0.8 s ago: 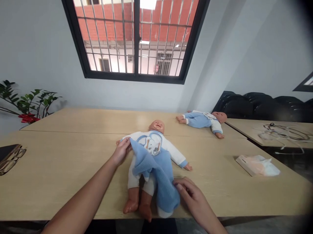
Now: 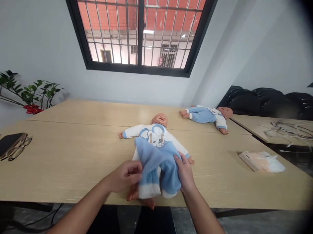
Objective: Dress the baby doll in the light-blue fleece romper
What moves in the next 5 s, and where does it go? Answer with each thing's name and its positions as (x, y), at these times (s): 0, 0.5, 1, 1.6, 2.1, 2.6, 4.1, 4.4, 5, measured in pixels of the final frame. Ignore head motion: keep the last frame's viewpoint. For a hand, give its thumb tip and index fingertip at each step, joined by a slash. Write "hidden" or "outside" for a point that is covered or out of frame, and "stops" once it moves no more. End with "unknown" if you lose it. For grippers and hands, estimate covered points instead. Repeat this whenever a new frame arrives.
light-blue fleece romper: (156, 161) (155, 165) (155, 166) (155, 163) (154, 168) (154, 170) (154, 164) (159, 166) (157, 160)
left hand: (143, 168)/(137, 174) (147, 135)/(146, 130) (137, 125)/(140, 130) (143, 131)/(143, 128) (138, 125)/(140, 124) (151, 146)/(150, 135) (152, 148)/(153, 147) (150, 169)/(154, 162) (145, 156)/(152, 140)
right hand: (175, 154)/(174, 150) (181, 152)/(174, 157) (162, 128)/(161, 124) (173, 122)/(174, 120) (153, 134)/(152, 133) (154, 134)/(150, 130) (155, 146)/(151, 142) (157, 137)/(153, 132) (153, 149)/(147, 140)

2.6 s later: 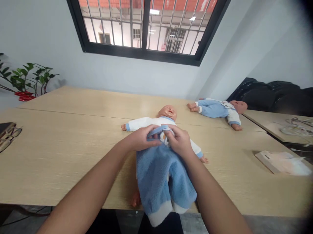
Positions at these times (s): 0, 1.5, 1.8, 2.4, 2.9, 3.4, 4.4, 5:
light-blue fleece romper: (163, 170) (164, 164) (171, 167) (169, 161) (174, 186) (168, 192) (157, 203) (151, 198)
baby doll in white outfit: (160, 125) (160, 125) (160, 125) (160, 125) (160, 125) (163, 141) (165, 140) (166, 143)
left hand: (162, 144)/(160, 131) (163, 147)/(163, 145) (162, 173)/(164, 163) (156, 157)/(162, 137) (153, 192)/(154, 188) unknown
right hand: (165, 130)/(160, 125) (167, 144)/(161, 139) (170, 134)/(164, 127) (165, 148)/(157, 136) (158, 139)/(148, 140) (141, 162)/(138, 165) (139, 161)/(138, 161) (141, 164)/(134, 166)

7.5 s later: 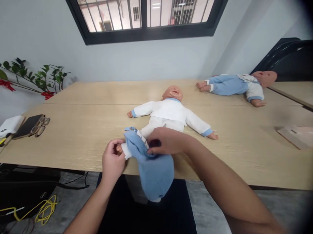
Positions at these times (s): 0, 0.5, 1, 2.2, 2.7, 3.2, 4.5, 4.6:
light-blue fleece romper: (152, 164) (155, 153) (168, 129) (168, 135) (164, 131) (168, 129) (165, 131) (164, 131)
baby doll in white outfit: (166, 119) (166, 116) (166, 113) (168, 105) stops
left hand: (126, 148)/(123, 142) (126, 155)/(123, 150) (134, 162)/(126, 162) (167, 112)/(160, 115) (158, 113)/(160, 112) (164, 98)/(166, 104) (167, 100)/(172, 105) (168, 100)/(174, 106)
right hand: (148, 151)/(151, 147) (156, 131)/(160, 126) (184, 97)/(186, 97) (182, 113)/(172, 111) (177, 123)/(169, 104) (181, 102)/(180, 100) (179, 115)/(176, 117) (177, 112)/(176, 112)

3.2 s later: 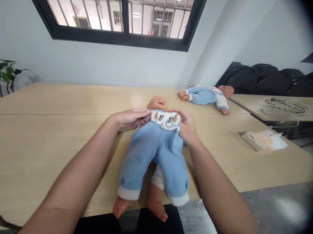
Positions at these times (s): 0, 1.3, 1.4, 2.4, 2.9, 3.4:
light-blue fleece romper: (157, 146) (155, 150) (154, 151) (148, 154) (149, 142) (150, 151)
left hand: (153, 113)/(154, 118) (157, 116)/(161, 119) (158, 118)/(163, 121) (158, 151)/(157, 140) (157, 127)/(161, 122) (156, 142)/(162, 134)
right hand: (169, 116)/(168, 114) (170, 134)/(166, 132) (168, 129)/(165, 128) (163, 130)/(157, 125) (162, 136)/(155, 117) (162, 135)/(155, 123)

